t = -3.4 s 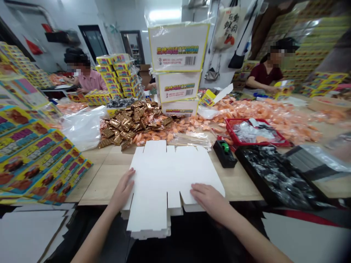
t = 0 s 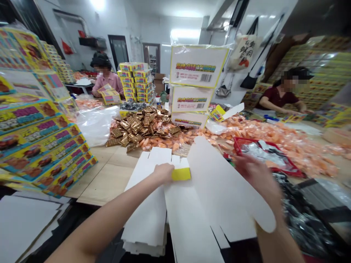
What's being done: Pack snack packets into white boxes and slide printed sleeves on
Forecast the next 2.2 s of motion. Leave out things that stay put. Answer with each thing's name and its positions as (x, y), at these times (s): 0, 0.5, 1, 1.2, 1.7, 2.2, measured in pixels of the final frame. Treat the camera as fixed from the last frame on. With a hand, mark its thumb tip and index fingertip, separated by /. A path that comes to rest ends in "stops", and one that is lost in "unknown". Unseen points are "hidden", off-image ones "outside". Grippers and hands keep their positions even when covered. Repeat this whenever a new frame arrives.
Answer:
white folding box with yellow edges: (202, 199) (199, 200) (201, 201) (198, 198) (184, 196) (190, 182)
left hand: (175, 180)/(174, 172) (170, 176)/(169, 171) (174, 171)/(171, 167) (167, 173)/(169, 158) (162, 212)/(171, 206) (168, 223)/(177, 218)

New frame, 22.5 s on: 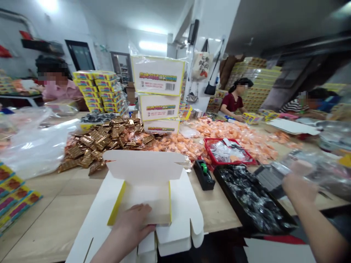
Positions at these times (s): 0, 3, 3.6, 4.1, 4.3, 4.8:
small foil tray: hidden (138, 197) (111, 195) (82, 206) (79, 210) (91, 202)
wooden stick in clear wrapper: hidden hidden hidden (153, 199) (142, 200) (141, 198)
left hand: (151, 225)/(151, 210) (140, 215)/(148, 211) (116, 223)/(124, 214) (90, 225)/(96, 216) (87, 231)/(93, 221) (92, 229)/(101, 217)
right hand: (290, 173)/(280, 179) (188, 156)/(187, 158) (199, 151)/(198, 155) (169, 219)/(164, 214) (156, 209)/(155, 206) (146, 224)/(150, 206)

